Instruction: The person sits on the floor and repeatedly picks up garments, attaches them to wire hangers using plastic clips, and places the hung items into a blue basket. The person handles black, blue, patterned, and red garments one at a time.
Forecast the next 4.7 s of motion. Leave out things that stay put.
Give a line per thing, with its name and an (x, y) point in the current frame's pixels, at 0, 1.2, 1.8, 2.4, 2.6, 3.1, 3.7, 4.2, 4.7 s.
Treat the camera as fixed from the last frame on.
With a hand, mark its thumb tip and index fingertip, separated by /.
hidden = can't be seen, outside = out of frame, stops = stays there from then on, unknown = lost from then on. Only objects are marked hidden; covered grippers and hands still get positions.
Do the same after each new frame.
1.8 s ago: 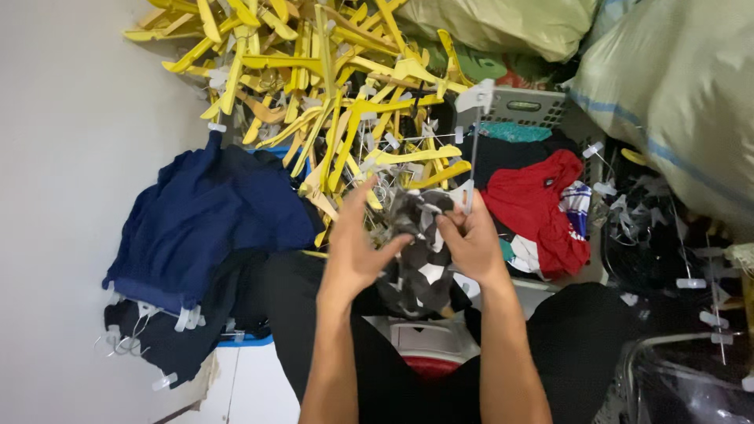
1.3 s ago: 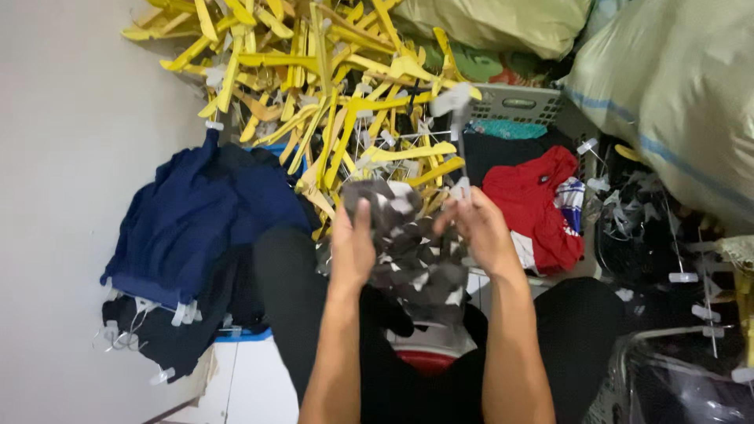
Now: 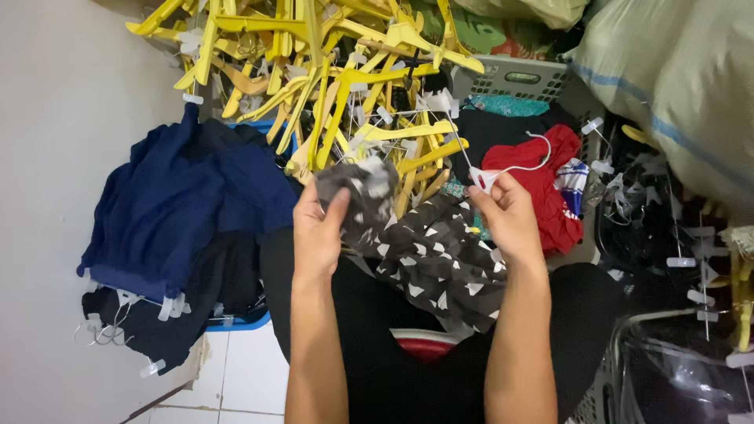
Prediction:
grey and white camouflage pants: (418, 247) (413, 245) (362, 230) (411, 206) (413, 228) (391, 225) (400, 244) (400, 244) (393, 254)
wire clip hanger: (484, 178) (496, 182) (435, 188) (486, 193) (461, 212) (458, 198) (460, 221) (456, 212) (460, 218)
left hand: (345, 193)/(342, 170) (410, 225)/(415, 214) (298, 219)/(320, 200) (380, 215)/(379, 187) (435, 237)/(424, 210) (353, 196)/(358, 192) (384, 232)/(378, 198) (383, 225)/(385, 207) (402, 225)/(404, 207)
right hand: (473, 191)/(472, 180) (484, 192)/(486, 180) (412, 217)/(423, 173) (464, 212)/(456, 194) (448, 218)/(440, 203) (458, 204)/(449, 202) (461, 219)/(455, 226) (454, 210)/(455, 216) (408, 226)/(403, 195)

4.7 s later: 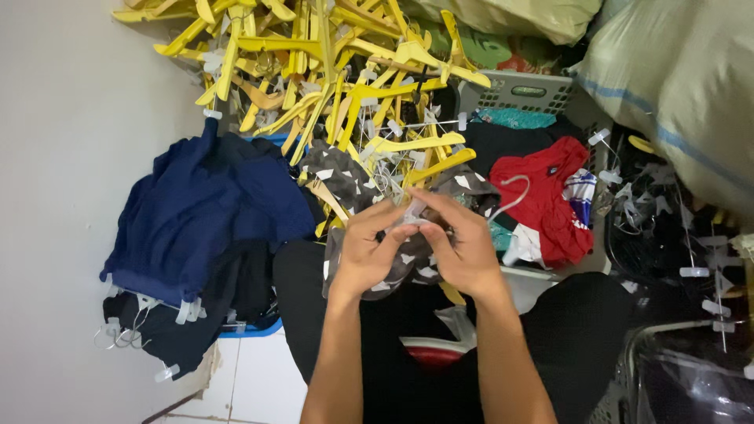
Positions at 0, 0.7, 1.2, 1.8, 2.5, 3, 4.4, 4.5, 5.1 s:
grey and white camouflage pants: (406, 253) (409, 250) (411, 250) (417, 249) (424, 248) (401, 235) (397, 238) (400, 238) (427, 260)
wire clip hanger: (471, 218) (484, 222) (477, 213) (476, 212) (476, 213) (457, 195) (408, 178) (412, 177) (386, 215)
left hand: (414, 226)/(417, 208) (404, 221)/(407, 210) (405, 223)/(402, 210) (413, 228)/(414, 214) (425, 228)/(421, 215) (374, 210)/(374, 203) (307, 202)/(322, 199) (310, 201)/(326, 198) (433, 217)/(437, 190)
right hand: (421, 226)/(416, 196) (446, 230)/(444, 202) (444, 222)/(446, 206) (445, 222)/(447, 216) (441, 219)/(438, 192) (446, 218)/(456, 187) (512, 191)/(505, 183) (513, 192)/(509, 189) (452, 222)/(452, 211)

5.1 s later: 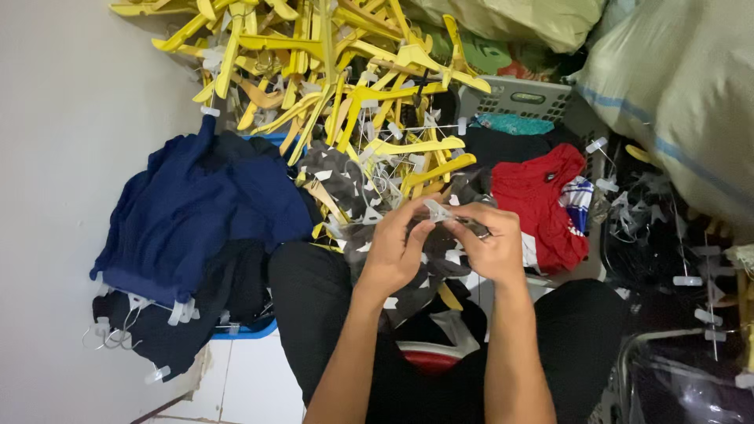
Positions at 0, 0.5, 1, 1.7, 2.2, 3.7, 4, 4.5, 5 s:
grey and white camouflage pants: (424, 261) (423, 257) (422, 260) (401, 253) (422, 155) (314, 197) (322, 197) (336, 202) (351, 230)
wire clip hanger: (383, 216) (384, 210) (387, 214) (388, 233) (474, 120) (204, 146) (189, 145) (260, 139) (265, 174)
left hand: (430, 218)/(436, 191) (418, 210)/(424, 198) (418, 210)/(425, 201) (448, 243)/(445, 216) (445, 252)/(414, 180) (257, 260)/(245, 217) (263, 248)/(250, 210) (289, 271)/(290, 210) (276, 245)/(275, 215)
right hand: (449, 224)/(450, 212) (448, 230)/(444, 213) (445, 226)/(446, 214) (439, 255)/(440, 237) (509, 208)/(513, 198) (445, 274)/(433, 242) (496, 202)/(495, 196) (423, 237)/(432, 185) (407, 259)/(398, 250)

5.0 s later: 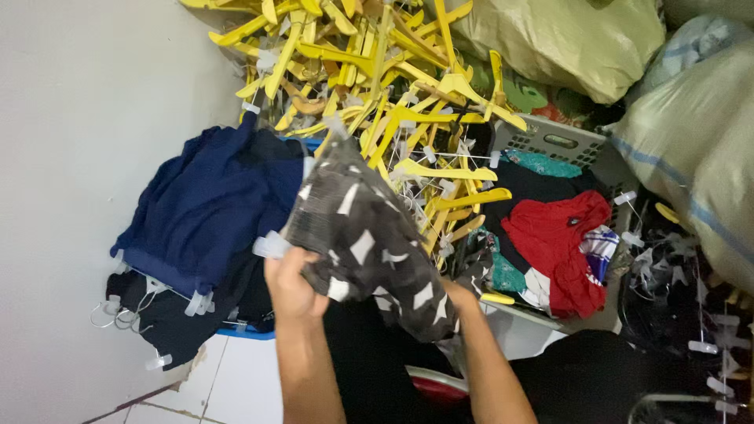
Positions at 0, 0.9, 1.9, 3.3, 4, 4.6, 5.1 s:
grey and white camouflage pants: (371, 241) (448, 181) (366, 182) (204, 210) stops
wire clip hanger: (306, 177) (379, 139) (275, 190) (157, 347) stops
wire clip hanger: hidden hidden hidden hidden hidden (425, 200) (441, 213)
left hand: (309, 249)/(312, 219) (388, 242)/(386, 186) (295, 256)/(270, 217) (403, 221)/(366, 192) (411, 246)/(407, 228) (388, 234)/(389, 219) (387, 237)/(379, 226)
right hand: (419, 279)/(410, 268) (487, 221)/(506, 184) (443, 170)/(444, 146) (439, 217)/(442, 200) (436, 234)/(427, 207) (430, 201)/(433, 197) (451, 207)/(446, 214)

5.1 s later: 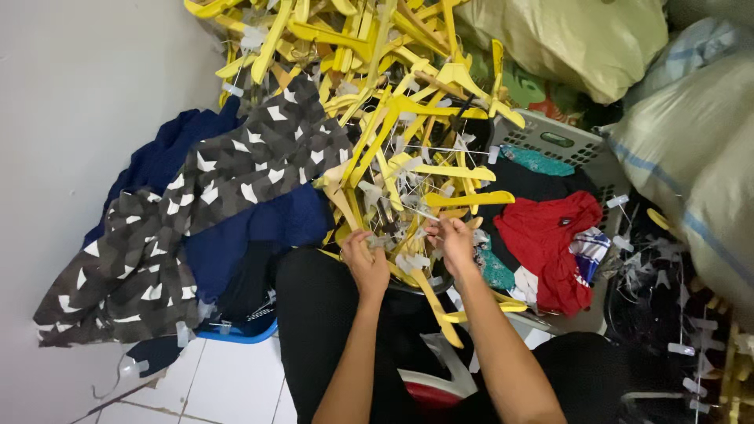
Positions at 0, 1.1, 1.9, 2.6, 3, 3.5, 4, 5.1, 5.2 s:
wire clip hanger: (434, 219) (415, 223) (429, 209) (483, 259) (513, 248) (513, 215) (500, 202) (486, 208) (486, 209)
left hand: (378, 246)/(370, 233) (380, 247)/(368, 231) (381, 245)/(369, 231) (434, 267)/(439, 265) (461, 261)/(467, 264) (474, 233)/(478, 237) (467, 225)/(472, 227) (445, 239)/(449, 238) (445, 237)/(450, 237)
right hand: (443, 214)/(438, 221) (430, 217)/(429, 220) (433, 206)/(436, 205) (495, 248)/(496, 243) (524, 260)/(551, 245) (490, 234)/(503, 218) (487, 229)/(514, 231) (470, 239)/(476, 233) (476, 237)/(481, 230)

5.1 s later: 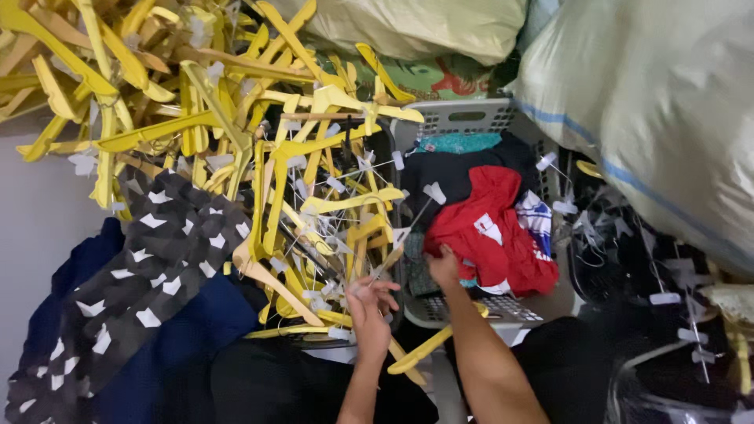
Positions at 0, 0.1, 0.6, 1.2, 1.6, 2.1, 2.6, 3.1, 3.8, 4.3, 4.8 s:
wire clip hanger: (399, 238) (398, 240) (379, 243) (381, 243) (373, 237) (342, 261) (454, 322) (483, 298) (460, 308) (411, 322) (382, 354)
red garment with white print: (489, 233) (491, 240) (501, 255) (491, 241) (480, 254) (401, 334) outside outside outside outside outside
left hand: (363, 290)/(372, 284) (361, 289)/(371, 284) (335, 309)/(344, 295) (344, 297)/(351, 287) (338, 296)/(348, 287) (274, 377)/(303, 339) (350, 402)/(367, 371) (330, 362)/(348, 352) (343, 368)/(338, 331) (325, 375)/(326, 352) (316, 390)/(322, 344)
right hand: (424, 252)/(431, 240) (425, 250)/(431, 238) (417, 274)/(415, 261) (439, 266)/(450, 251) (438, 277)/(438, 270) (483, 297)/(469, 297) (428, 314)/(411, 301) (452, 298)/(438, 299) (437, 311)/(422, 321) (398, 332)/(398, 346) (349, 372)/(371, 331)

